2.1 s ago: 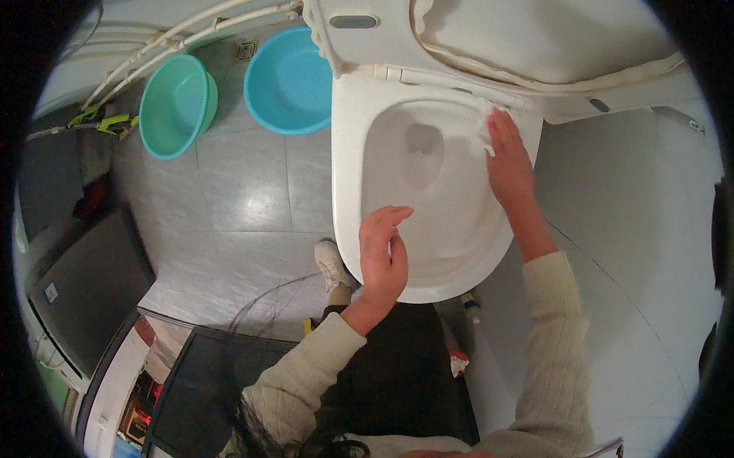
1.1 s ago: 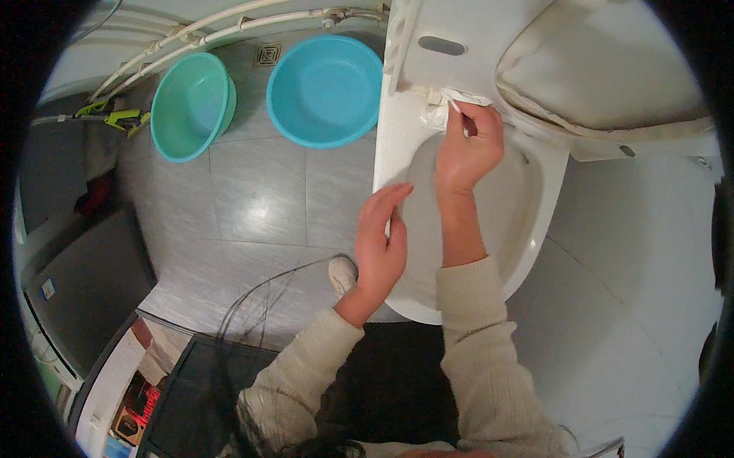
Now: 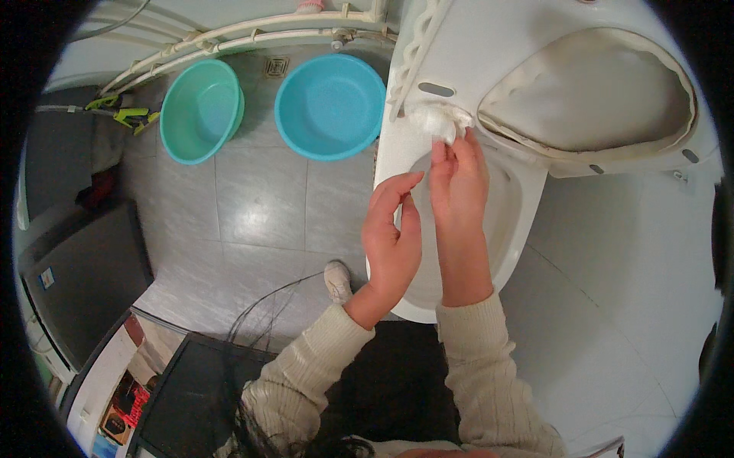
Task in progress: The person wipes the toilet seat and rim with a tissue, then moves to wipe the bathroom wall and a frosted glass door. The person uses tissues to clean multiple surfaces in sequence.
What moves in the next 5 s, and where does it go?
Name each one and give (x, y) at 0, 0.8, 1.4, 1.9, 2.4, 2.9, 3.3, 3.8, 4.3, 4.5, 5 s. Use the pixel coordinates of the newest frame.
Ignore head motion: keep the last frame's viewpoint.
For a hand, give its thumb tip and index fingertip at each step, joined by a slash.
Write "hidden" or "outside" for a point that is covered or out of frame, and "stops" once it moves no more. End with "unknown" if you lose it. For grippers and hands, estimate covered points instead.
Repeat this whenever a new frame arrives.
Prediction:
crumpled white tissue: (439, 120) (442, 98) (407, 112) (402, 83) (407, 66) (430, 164) (580, 186) (575, 176) (534, 171) (525, 164) (543, 192)
left hand: (409, 202)/(420, 179) (438, 180)/(457, 147) (424, 176)/(429, 139) (425, 169)/(430, 128) (417, 150)/(434, 108) (431, 216)/(439, 194) (478, 266)/(488, 248) (495, 263)/(508, 248) (467, 252)/(479, 238) (468, 249)/(482, 237) (494, 256)/(507, 247)
right hand: (454, 142)/(456, 131) (450, 117)/(447, 114) (418, 112)/(419, 111) (411, 91)/(408, 95) (413, 68)/(400, 74) (430, 169)/(429, 175) (587, 194)/(594, 192) (578, 182)/(586, 183) (525, 179)/(532, 176) (516, 175)/(521, 166) (521, 202)/(523, 193)

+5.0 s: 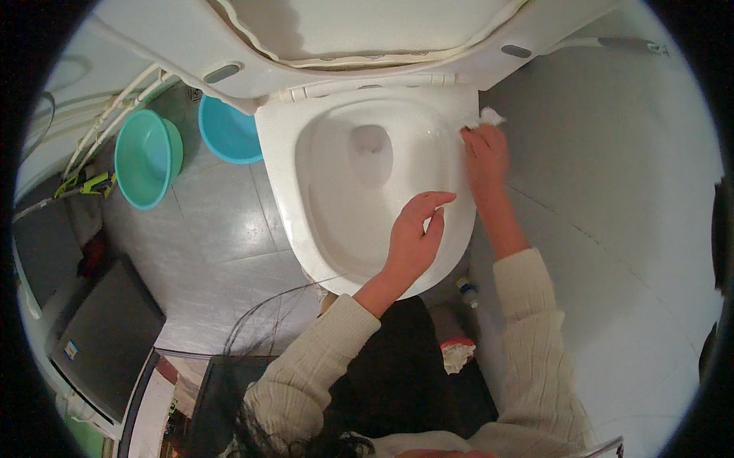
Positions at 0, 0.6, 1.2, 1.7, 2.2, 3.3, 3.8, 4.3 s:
crumpled white tissue: (489, 118) (446, 92) (373, 77) (416, 84) (266, 105) (293, 124) (282, 112) (291, 136)
left hand: (437, 212)/(451, 197) (402, 204)/(412, 188) (335, 173)/(341, 146) (350, 187)/(358, 161) (296, 195)/(287, 171) (284, 227)/(291, 211) (283, 235)/(284, 220) (301, 254)/(309, 240)
right hand: (466, 137)/(464, 127) (446, 104)/(447, 96) (361, 91)/(367, 85) (406, 91)/(407, 82) (273, 111)/(270, 105) (306, 167)/(291, 145) (302, 153)/(282, 128) (318, 180)/(289, 158)

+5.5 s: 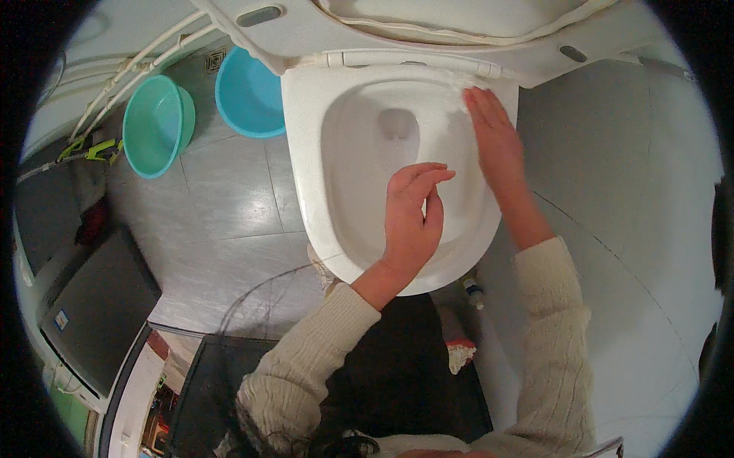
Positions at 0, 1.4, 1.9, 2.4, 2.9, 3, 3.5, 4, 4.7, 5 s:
crumpled white tissue: (463, 94) (509, 78) (508, 90) (505, 169) (458, 105) (468, 120) (513, 135) (486, 202) (330, 174) (302, 103)
left hand: (431, 191)/(451, 175) (475, 185)/(497, 168) (456, 231)/(479, 216) (460, 267)/(480, 254) (448, 270)/(466, 256) (447, 276)/(464, 261) (441, 306)/(459, 293) (444, 324)/(461, 315) (329, 296)/(338, 282) (329, 297)/(337, 284)
right hand: (481, 125)/(470, 93) (490, 105)/(491, 76) (496, 130)/(497, 99) (492, 197)/(489, 174) (474, 129)/(468, 124) (481, 143)/(476, 135) (515, 143)/(517, 137) (486, 213)/(488, 207) (341, 185)/(341, 178) (308, 112)/(305, 109)

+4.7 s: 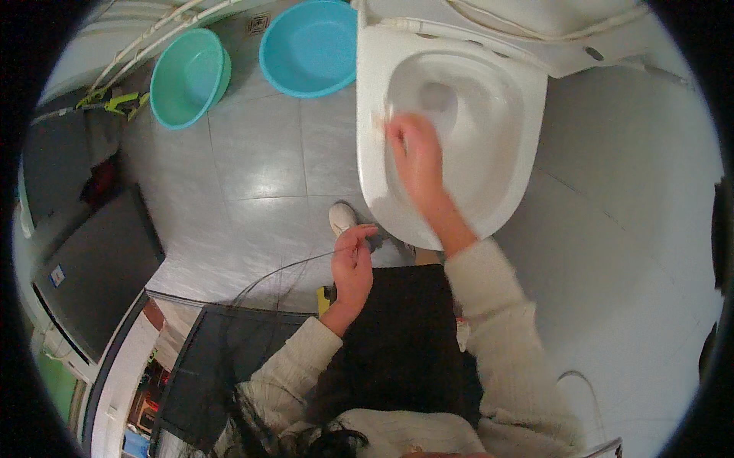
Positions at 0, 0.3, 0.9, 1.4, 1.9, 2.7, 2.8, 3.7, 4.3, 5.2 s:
crumpled white tissue: (381, 124) (360, 61) (385, 189) (351, 47) (453, 57) (511, 75) (531, 81) (536, 84) (513, 161) (507, 172)
left hand: (363, 244)/(374, 230) (362, 246)/(372, 233) (351, 230)/(363, 216) (371, 230)/(382, 217) (386, 235)/(402, 221) (387, 237)/(398, 230) (390, 240)/(401, 231) (409, 238)/(420, 233) (444, 255)/(458, 249) (431, 283)/(443, 278)
right hand: (391, 134)/(391, 129) (365, 69)/(362, 66) (395, 197)/(392, 190) (376, 69)/(358, 48) (470, 81)/(455, 55) (516, 97)/(509, 75) (528, 103)/(522, 82) (521, 108)/(527, 86) (510, 181)/(509, 157) (511, 182)/(510, 168)

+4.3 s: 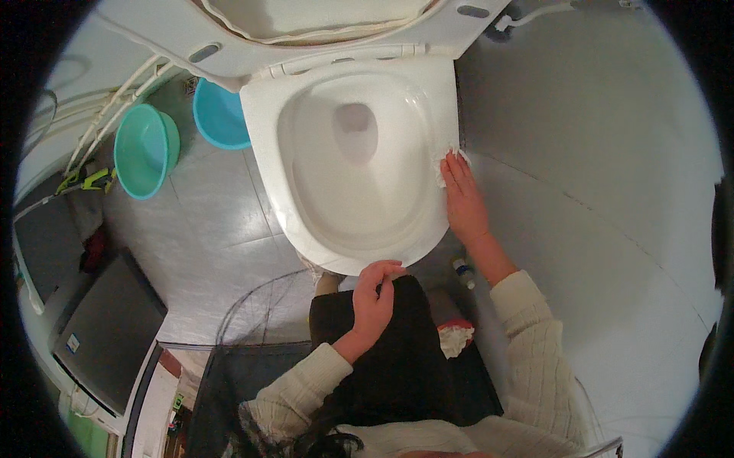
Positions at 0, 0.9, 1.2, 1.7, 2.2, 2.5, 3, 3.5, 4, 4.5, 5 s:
crumpled white tissue: (448, 163) (449, 174) (453, 139) (326, 224) (277, 172) (329, 258) (261, 102) (270, 85) (370, 69) (450, 90) (441, 62)
left hand: (387, 279)/(399, 272) (383, 307)/(394, 300) (380, 311)/(389, 304) (329, 292)/(336, 283) (314, 285)/(317, 274) (299, 278)/(303, 268) (317, 266)/(320, 254) (323, 268)/(330, 259) (328, 270)/(335, 261) (322, 274)/(326, 264) (391, 208)/(405, 195)
right hand: (450, 185)/(443, 160) (455, 184)/(451, 169) (452, 146)/(455, 133) (335, 235)/(334, 226) (289, 181)/(287, 175) (334, 261)/(333, 256) (286, 118)/(265, 103) (294, 111)/(269, 94) (401, 86)/(375, 65) (450, 110)/(454, 90) (439, 78)/(444, 55)

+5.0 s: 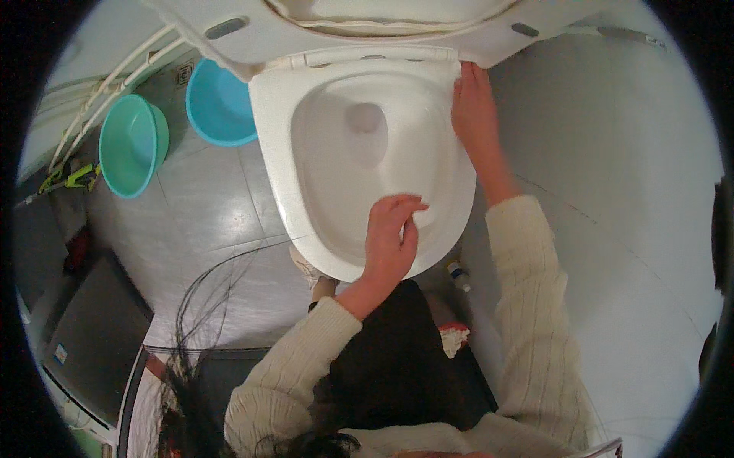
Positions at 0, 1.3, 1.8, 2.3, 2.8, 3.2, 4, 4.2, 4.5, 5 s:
crumpled white tissue: (461, 69) (465, 131) (468, 108) (474, 96) (451, 213) (410, 255) (346, 254) (295, 169) (296, 237) (460, 295)
left hand: (408, 216)/(423, 204) (449, 209)/(465, 200) (436, 228)/(450, 222) (436, 292)/(448, 283) (407, 307)/(415, 298) (375, 322)/(382, 314) (356, 329)/(363, 320) (348, 326)/(355, 317) (343, 322)/(350, 314) (351, 356)/(359, 350)
right hand: (458, 85)/(464, 62) (465, 169)/(462, 145) (466, 127)/(466, 118) (475, 118)/(477, 113) (446, 229)/(448, 226) (417, 264)/(418, 255) (351, 260)/(352, 257) (305, 174)/(301, 168) (306, 244)/(306, 237) (473, 295)/(471, 289)

